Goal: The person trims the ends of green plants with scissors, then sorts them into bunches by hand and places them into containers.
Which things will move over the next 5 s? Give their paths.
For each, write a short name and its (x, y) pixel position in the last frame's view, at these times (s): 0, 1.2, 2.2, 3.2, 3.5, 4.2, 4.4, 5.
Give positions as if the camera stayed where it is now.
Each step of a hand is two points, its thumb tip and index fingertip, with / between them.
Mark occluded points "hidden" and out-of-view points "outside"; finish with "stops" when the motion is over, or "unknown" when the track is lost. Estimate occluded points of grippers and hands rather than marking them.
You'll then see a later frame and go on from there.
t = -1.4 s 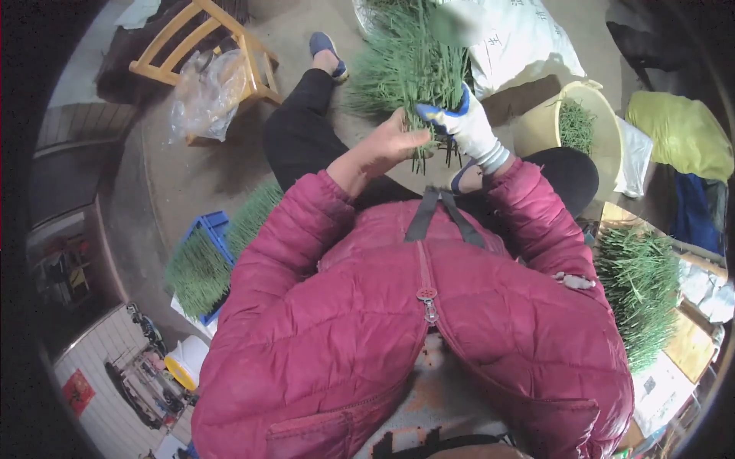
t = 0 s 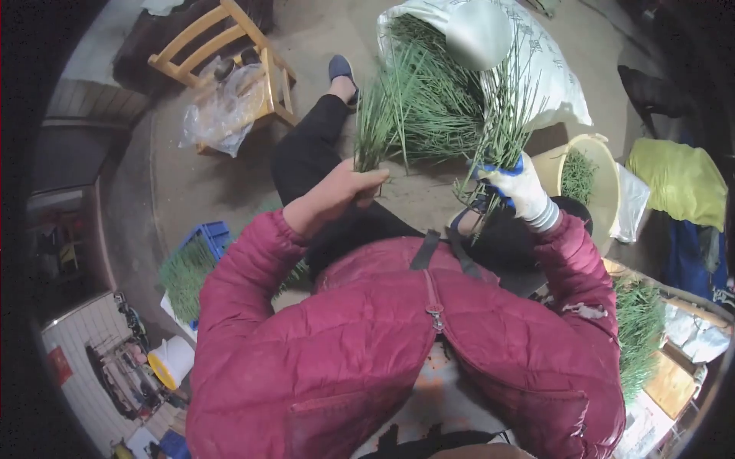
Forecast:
bunch of green stalks: (377, 132) (395, 107) (436, 105) (428, 160) (425, 166) (437, 174) (436, 191) (427, 169)
left hand: (392, 175)/(368, 188) (418, 149)/(412, 155) (402, 155)/(412, 142) (429, 194)/(440, 187) (422, 202)/(427, 175) (433, 214)/(436, 198) (424, 235)/(425, 219) (427, 202)/(433, 189)
right hand: (481, 181)/(475, 156) (469, 157)/(469, 149) (429, 121)/(430, 108) (430, 192)/(422, 169) (423, 196)/(421, 168) (487, 56)/(459, 39) (445, 93)/(431, 107) (512, 171)/(474, 145)

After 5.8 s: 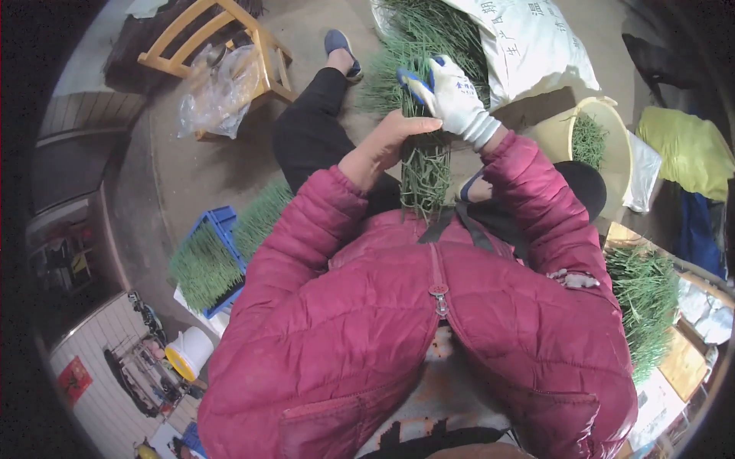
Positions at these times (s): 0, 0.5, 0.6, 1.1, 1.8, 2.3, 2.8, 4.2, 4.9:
bunch of green stalks: (425, 138) (410, 136) (409, 137) (405, 138) (414, 119) (389, 99) (434, 92) (431, 118) (434, 133)
left hand: (445, 121)/(448, 109) (429, 116)/(435, 114) (422, 120)/(435, 120) (416, 117)/(434, 125) (421, 85)/(412, 103) (386, 58)/(383, 69) (437, 62)/(441, 73) (412, 119)/(435, 87) (435, 108)/(440, 110)
right hand: (411, 75)/(426, 72) (435, 150)/(435, 121) (455, 163)/(431, 120) (437, 162)/(428, 167) (421, 124)/(426, 117) (606, 114)/(616, 109) (452, 159)/(460, 76) (448, 122)/(447, 118) (447, 149)/(449, 140)

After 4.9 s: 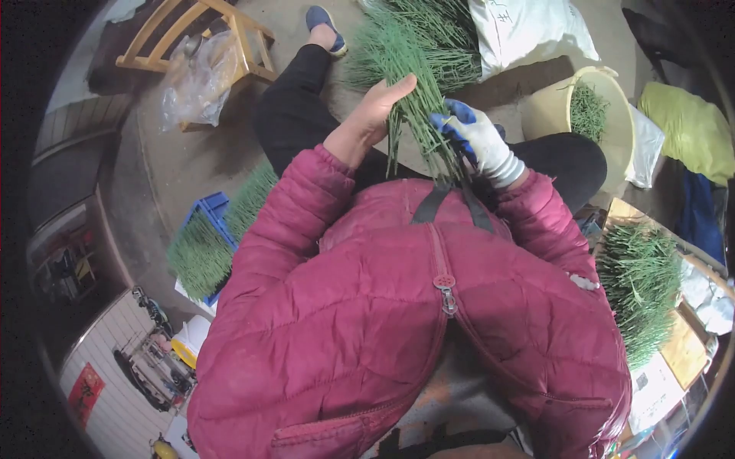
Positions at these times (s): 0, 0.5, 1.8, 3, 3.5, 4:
bunch of green stalks: (416, 103) (416, 97) (412, 102) (443, 100) (417, 106) (388, 58)
left hand: (415, 76)/(422, 79) (430, 69)/(432, 63) (403, 63)/(443, 72) (456, 99)/(472, 103) (435, 92)/(455, 83) (411, 80)/(397, 80)
right hand: (430, 119)/(433, 110) (448, 109)/(459, 111) (546, 79)/(541, 75) outside/(456, 45) (479, 26)/(447, 29) (412, 97)/(431, 67)

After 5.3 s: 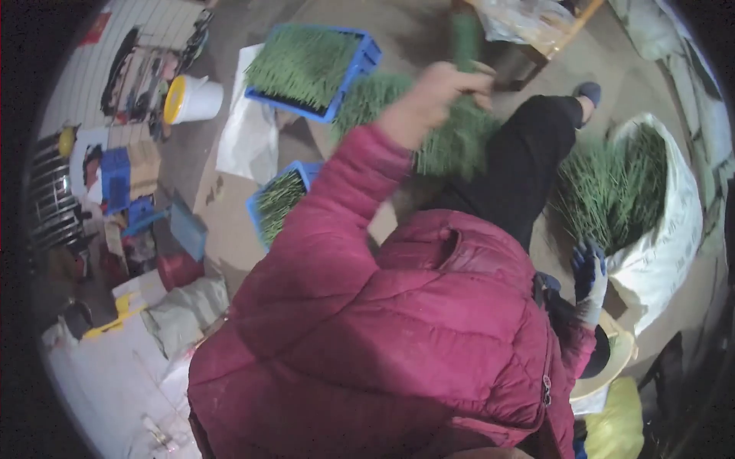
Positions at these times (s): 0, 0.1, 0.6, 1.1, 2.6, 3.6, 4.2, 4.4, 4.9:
bunch of green stalks: (465, 57) (372, 77) (364, 105) (379, 114) hidden hidden hidden hidden hidden
bunch of green stalks: hidden hidden hidden hidden (586, 171) (590, 183) (609, 218) (604, 246) (600, 253)
left hand: (497, 97)/(491, 108) (397, 69)/(399, 63) (357, 93)/(339, 94) (366, 96)/(349, 101) (583, 164)/(569, 172) (589, 185)/(571, 179) (606, 239)/(601, 219) (585, 264)/(583, 232) (581, 262)/(586, 250)
right hand: (588, 256)/(586, 240) (579, 256)/(575, 239) (567, 239)/(567, 227) (558, 241)/(562, 231) (605, 187)/(596, 190) (614, 188)/(600, 195) (614, 236)/(613, 229) (602, 254)/(606, 249) (595, 273)/(606, 257)

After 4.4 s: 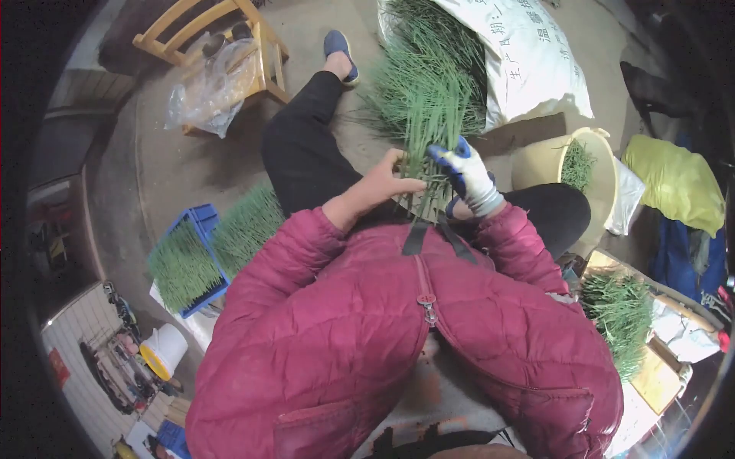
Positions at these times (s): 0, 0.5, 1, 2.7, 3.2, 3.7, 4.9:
bunch of green stalks: (430, 143) (425, 159) (419, 158) (430, 125) (415, 149) (414, 147) (405, 135)
left hand: (427, 181)/(408, 156) (417, 189)/(415, 172) (416, 181)/(410, 170) (401, 101)/(416, 95) (401, 108)/(436, 112) (414, 110)/(414, 130) (404, 81)/(398, 104)
right hand: (434, 152)/(438, 139) (439, 177)/(441, 148) (444, 173)/(439, 152) (469, 123)/(456, 109) (434, 149)/(414, 138) (456, 142)/(440, 131) (591, 149)/(593, 149)

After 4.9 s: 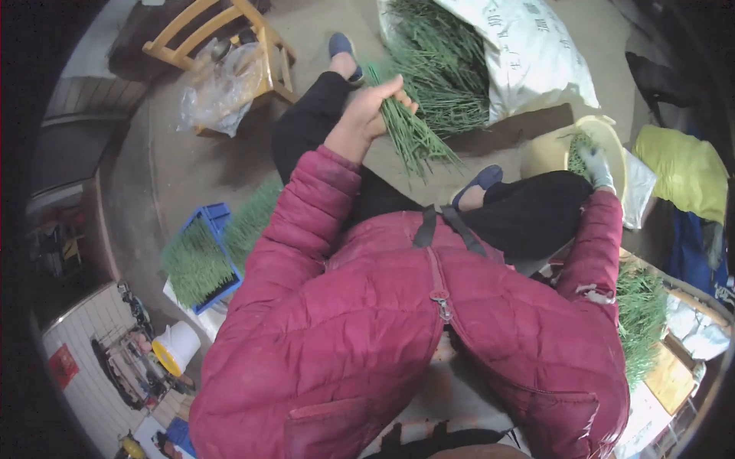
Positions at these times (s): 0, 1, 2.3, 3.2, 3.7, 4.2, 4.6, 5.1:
bunch of green stalks: (402, 124) (408, 130) (409, 120) (425, 142) (409, 139) (410, 136) (400, 131) (400, 135)
left hand: (398, 73)/(393, 94) (414, 94)/(411, 95) (411, 72)/(399, 86) (439, 109)/(436, 123) (411, 111)/(420, 117) (412, 107)/(418, 118) (401, 92)/(403, 95) (404, 89)/(409, 97)
right hand: (595, 135)/(597, 135) (432, 156)/(423, 117) (437, 154)/(431, 122) (428, 154)/(443, 133) (434, 154)/(423, 141) (464, 144)/(458, 126) (443, 162)/(455, 173) (428, 161)/(449, 174)

